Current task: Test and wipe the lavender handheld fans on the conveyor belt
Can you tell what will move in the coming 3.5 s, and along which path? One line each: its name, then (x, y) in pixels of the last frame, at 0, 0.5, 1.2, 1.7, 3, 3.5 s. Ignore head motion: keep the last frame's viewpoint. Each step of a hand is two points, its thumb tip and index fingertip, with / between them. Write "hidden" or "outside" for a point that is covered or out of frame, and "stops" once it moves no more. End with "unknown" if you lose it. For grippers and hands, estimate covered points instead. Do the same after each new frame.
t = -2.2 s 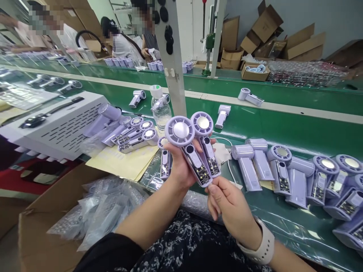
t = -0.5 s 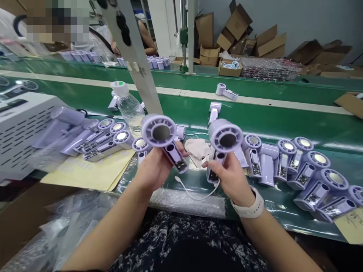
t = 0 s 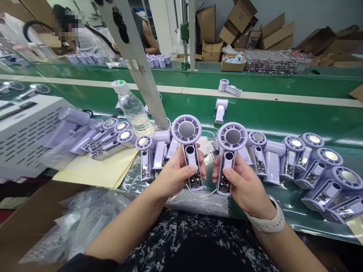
lavender handheld fan: (189, 147) (189, 151) (193, 150) (192, 151) (202, 157) (204, 165)
lavender handheld fan: (229, 151) (230, 153) (231, 155) (232, 156) (235, 163) (241, 171)
left hand: (200, 168)/(200, 150) (200, 175)/(202, 155) (201, 165)/(202, 155) (200, 161)/(200, 152) (215, 174)/(203, 155) (206, 156)/(210, 159)
right hand: (223, 167)/(219, 159) (224, 172)/(219, 163) (228, 165)/(220, 162) (228, 164)/(222, 163) (243, 161)/(224, 167) (252, 170)/(228, 166)

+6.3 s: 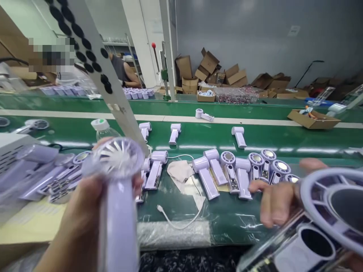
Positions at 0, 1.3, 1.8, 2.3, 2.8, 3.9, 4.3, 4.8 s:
lavender handheld fan: (118, 196) (139, 221) outside (31, 218) (74, 203) (80, 209) (149, 196) (146, 197)
lavender handheld fan: hidden (168, 202) (51, 211) (69, 186) (104, 181) (109, 188) (166, 179) (161, 174)
clear plastic bottle: (105, 134) (105, 134) (107, 139) (160, 243) (195, 231) (110, 142) stops
pale wiping cloth: (183, 177) (183, 177) (183, 177) (183, 177) (183, 177) (183, 177) (175, 166) (130, 178)
left hand: (106, 151)/(118, 133) (114, 215)/(156, 206) outside/(30, 217) outside/(40, 191) (31, 195)/(90, 182) (57, 197)/(104, 190) (136, 179)/(158, 183) (143, 189)/(161, 183)

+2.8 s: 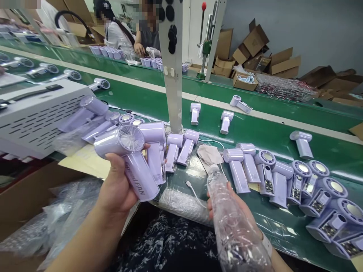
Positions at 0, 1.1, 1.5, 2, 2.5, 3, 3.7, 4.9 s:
lavender handheld fan: (132, 159) (136, 166) (188, 174) (193, 175) (202, 186) (196, 179) (206, 195) (209, 190)
lavender handheld fan: (154, 147) (159, 155) (206, 163) (209, 157) (215, 156) (213, 165) (227, 175) hidden
clear plastic bottle: (233, 223) (153, 111) stops
pale wiping cloth: (210, 156) (210, 156) (226, 155) (215, 159) (227, 163) (254, 162) (234, 155) (213, 178)
left hand: (104, 141)/(143, 144) (123, 149)/(151, 155) (177, 154)/(197, 164) (198, 167)/(203, 166) (207, 189)/(214, 185) (206, 171)/(204, 173) (223, 192)/(217, 191) (231, 210)/(218, 173)
right hand: (226, 181)/(212, 196) (212, 140)/(209, 145) (219, 151)/(214, 151) (210, 157)/(214, 144) (233, 157)/(220, 149) (257, 148)/(247, 148) (238, 150)/(231, 153) (209, 174)/(209, 151)

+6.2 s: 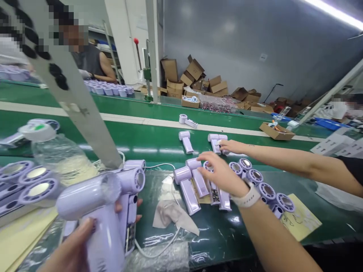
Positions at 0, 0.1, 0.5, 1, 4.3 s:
lavender handheld fan: hidden hidden (57, 236) (83, 238) (192, 188)
lavender handheld fan: hidden hidden (98, 201) (109, 196) (207, 182)
lavender handheld fan: (186, 141) (186, 141) (186, 141) (184, 142) (158, 185)
right hand: (200, 167)/(197, 161) (203, 157)/(199, 154) (203, 131)/(202, 131) (171, 135)/(169, 139) unknown

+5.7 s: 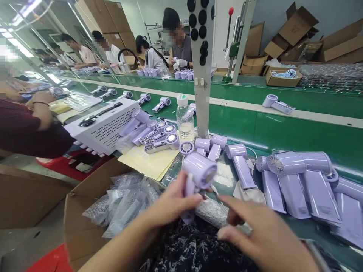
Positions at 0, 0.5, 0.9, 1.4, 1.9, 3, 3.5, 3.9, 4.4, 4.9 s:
lavender handheld fan: (289, 180) (289, 180) (289, 180) (281, 176) (206, 169) (206, 155) (207, 166) (206, 159) (246, 166) (262, 175)
lavender handheld fan: (319, 183) (319, 183) (319, 183) (305, 170) (221, 161) (223, 149) (226, 153) (218, 150) (292, 179) (291, 182)
white charging cable: (218, 196) (218, 196) (218, 196) (218, 196) (227, 209) (233, 206) (243, 193) (235, 210) stops
lavender handheld fan: (196, 180) (168, 150) (163, 154) stops
left hand: (202, 199)/(201, 174) (168, 153)/(162, 146) (216, 158)/(213, 151) (288, 215)/(274, 184) (192, 159)/(213, 170) (189, 144)/(215, 160) (189, 166)/(219, 173) (205, 164)/(212, 158) (259, 195)/(255, 169) (271, 203)/(265, 185)

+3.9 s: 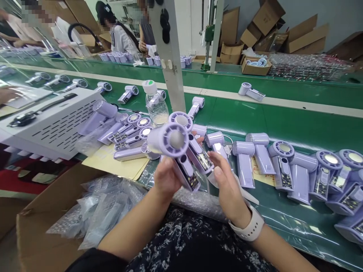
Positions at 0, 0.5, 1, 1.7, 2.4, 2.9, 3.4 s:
lavender handheld fan: (176, 151) (216, 153) (231, 160) (218, 157) (221, 159) (227, 165) (238, 162)
lavender handheld fan: (190, 140) (262, 160) (261, 163) (252, 169) (260, 170) (258, 174) (265, 170)
left hand: (175, 156)/(186, 149) (230, 179)/(228, 155) (241, 184)/(237, 169) (227, 169)/(222, 161) (230, 170)/(223, 160) (226, 160)/(222, 159) (253, 181)/(241, 160)
right hand: (214, 165)/(208, 152) (253, 177)/(248, 160) (255, 179)/(247, 164) (249, 175)/(242, 173) (259, 176)/(248, 173) (269, 167)/(247, 166) (273, 166)/(256, 163)

